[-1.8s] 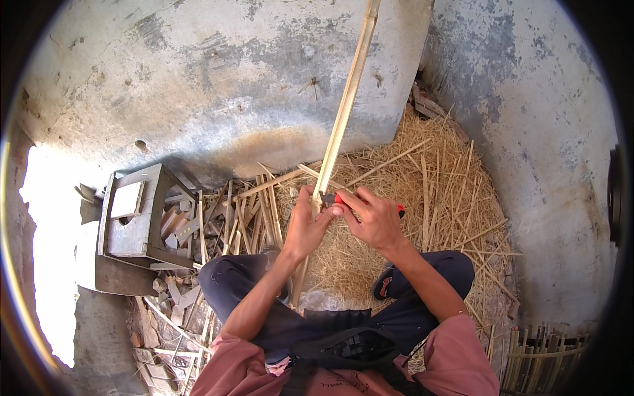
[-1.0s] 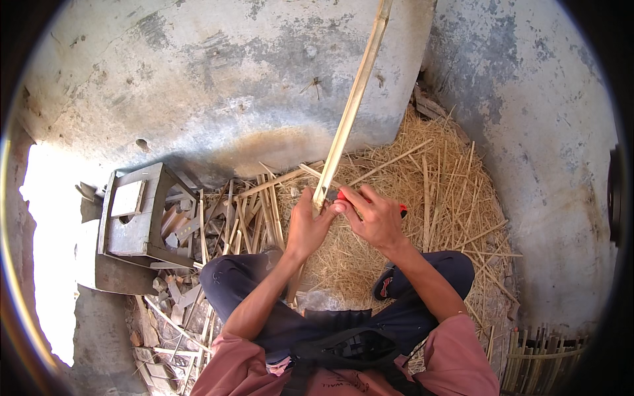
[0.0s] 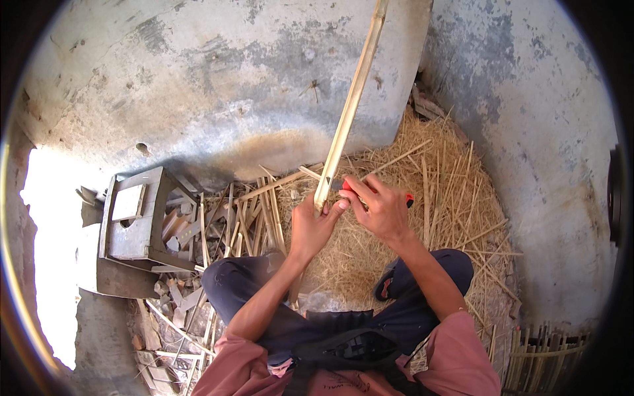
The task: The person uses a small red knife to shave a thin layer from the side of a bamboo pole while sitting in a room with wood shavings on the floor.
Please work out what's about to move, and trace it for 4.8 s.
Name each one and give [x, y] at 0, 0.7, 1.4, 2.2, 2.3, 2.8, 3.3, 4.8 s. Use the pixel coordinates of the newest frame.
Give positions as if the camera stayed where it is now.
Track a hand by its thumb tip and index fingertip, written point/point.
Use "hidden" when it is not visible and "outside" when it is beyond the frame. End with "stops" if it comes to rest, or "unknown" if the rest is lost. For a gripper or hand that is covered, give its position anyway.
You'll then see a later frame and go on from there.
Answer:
long split bamboo strip: [334, 157] [356, 180] [366, 176] [372, 174] [365, 171] [351, 169] stops
small red utility knife: [363, 190] [419, 138] [438, 107] [401, 163] [390, 172] [381, 184] [362, 211] [358, 221]
left hand: [348, 203]/[332, 198] [355, 224]/[338, 224] [340, 220]/[339, 231] [343, 221]/[336, 216] [347, 216]/[341, 203] [340, 199]/[339, 207] [353, 221]/[336, 207] [353, 226]/[332, 204]
right hand: [344, 196]/[346, 180] [404, 133]/[408, 124] [426, 97]/[425, 95] [380, 163]/[384, 161] [366, 171]/[370, 170] [365, 189]/[373, 174] [352, 216]/[358, 203] [347, 228]/[351, 217]

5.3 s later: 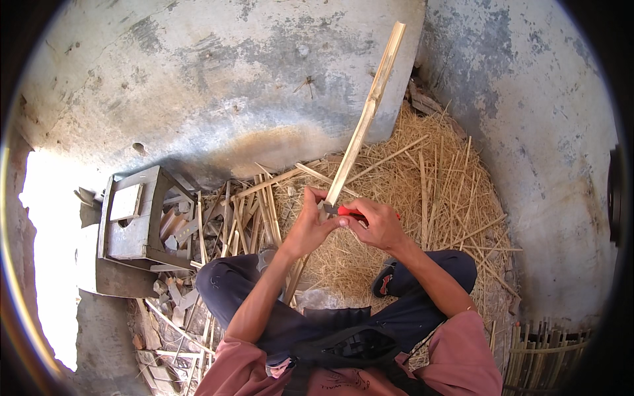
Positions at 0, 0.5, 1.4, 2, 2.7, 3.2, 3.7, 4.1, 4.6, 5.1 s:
long split bamboo strip: [346, 166] [345, 166] [342, 170] [353, 177] [350, 180] [350, 180] [345, 168] [316, 152] [311, 153] [321, 230]
small red utility knife: [354, 213] [357, 208] [369, 182] [405, 144] [391, 180] [426, 162] [415, 167] [415, 168] [445, 159] [436, 170]
left hand: [348, 218]/[327, 197] [351, 214]/[325, 197] [349, 203]/[333, 206] [348, 203]/[338, 212] [343, 203]/[339, 208] [343, 203]/[337, 206] [337, 193]/[333, 191] [308, 173]/[302, 179] [293, 175]/[283, 179] [296, 264]/[279, 270]
right hand: [342, 219]/[347, 210] [347, 214]/[351, 204] [357, 186]/[364, 177] [390, 144]/[397, 137] [384, 167]/[376, 172] [408, 145]/[405, 140] [395, 157]/[389, 155] [395, 158]/[387, 154] [447, 135]/[436, 113] [418, 153]/[410, 144]

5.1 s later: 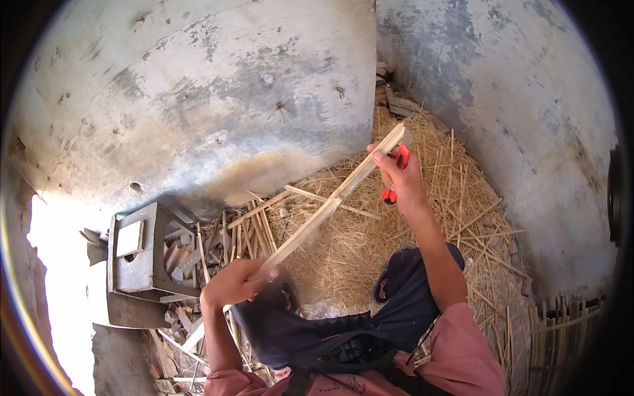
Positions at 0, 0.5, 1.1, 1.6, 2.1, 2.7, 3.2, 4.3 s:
long split bamboo strip: [295, 241] [310, 231] [300, 214] [301, 216] [304, 216] [305, 211] stops
small red utility knife: [398, 168] [390, 170] [361, 182] [339, 199] [336, 202] [332, 207] [331, 207] [334, 196]
left hand: [278, 274]/[267, 282] [343, 232]/[334, 225] [319, 211]/[317, 204] [318, 212]/[308, 213] [315, 210]/[308, 211] [320, 211]/[309, 206] [324, 213]/[307, 206] [325, 201]/[309, 198]
right hand: [376, 155]/[369, 149] [365, 161]/[361, 157] [349, 185]/[354, 179] [330, 203]/[334, 193] [328, 206]/[333, 198] [325, 212]/[326, 201] [324, 213]/[324, 201] [327, 199]/[329, 190]

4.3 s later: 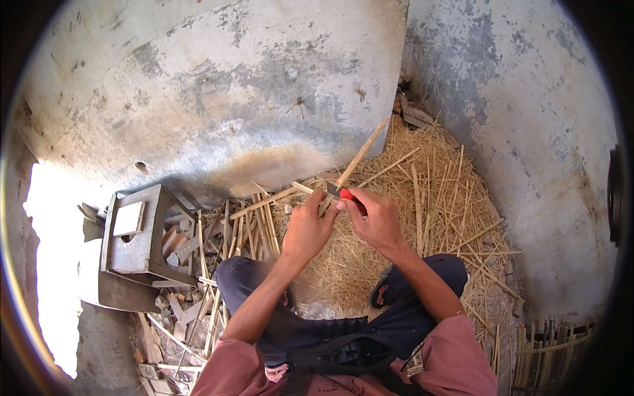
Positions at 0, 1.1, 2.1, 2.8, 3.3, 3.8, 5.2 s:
small red utility knife: [352, 199] [352, 195] [354, 197] [351, 196] [352, 199] [362, 189] [353, 196]
left hand: [342, 203]/[326, 198] [336, 201]/[321, 206] stops

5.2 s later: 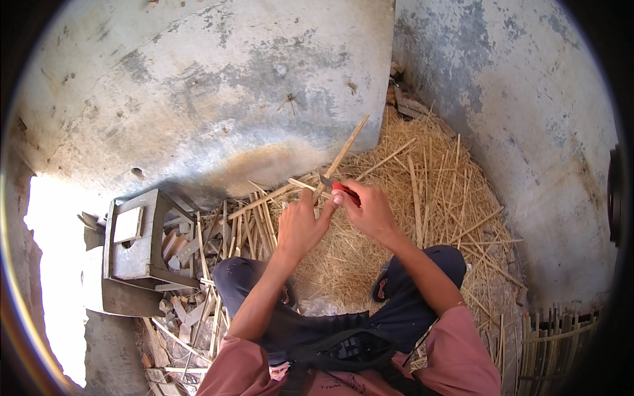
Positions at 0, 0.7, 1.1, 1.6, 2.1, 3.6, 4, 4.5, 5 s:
long split bamboo strip: [310, 204] [308, 202] [308, 201] [311, 207] [303, 220] [302, 244] [311, 240] [308, 242] [305, 239]
small red utility knife: [346, 191] [344, 189] [348, 184] [384, 151] [374, 176] [418, 155] [361, 188] [361, 192] [340, 218]
left hand: [338, 198]/[311, 205] [336, 195]/[316, 198] [334, 192]/[315, 200] [331, 204]/[306, 211] [318, 218]/[305, 229] [308, 252]/[302, 256] [311, 240]/[320, 248] [304, 256]/[306, 267] [303, 249]/[303, 261]
right hand: [336, 194]/[340, 188] [338, 191]/[337, 186] [339, 186]/[341, 178] [376, 149]/[375, 148] [359, 180]/[365, 170] [402, 149]/[407, 154] [344, 188]/[337, 184] [338, 195]/[336, 189] [313, 237]/[315, 222]

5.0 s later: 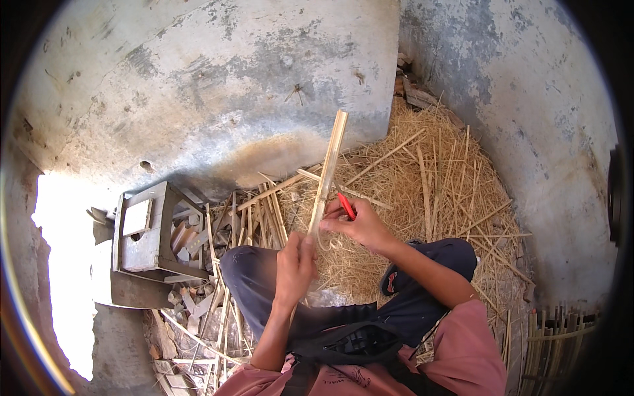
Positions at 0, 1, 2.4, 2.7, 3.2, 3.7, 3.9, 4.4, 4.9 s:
long split bamboo strip: [313, 228] [309, 228] [317, 226] [318, 227] [324, 227] [323, 227] [296, 236] [309, 235] [312, 230]
small red utility knife: [348, 207] [348, 206] [348, 205] [344, 209] [363, 196] [380, 185] [442, 144] [381, 170] [373, 177]
left hand: [310, 238]/[310, 250] [306, 235]/[309, 249] [317, 233]/[310, 238] [318, 234]/[312, 240] [317, 236]/[322, 248] [310, 236]/[314, 248] [292, 240]/[299, 252] [302, 238]/[313, 251] [304, 233]/[315, 248]
right hand: [321, 226]/[323, 211] [334, 214]/[331, 216] [336, 212]/[339, 208] [338, 211]/[340, 207] [348, 206]/[344, 211] [379, 184]/[375, 191] [426, 136]/[419, 143] [372, 176]/[370, 158] [362, 177]/[354, 176]

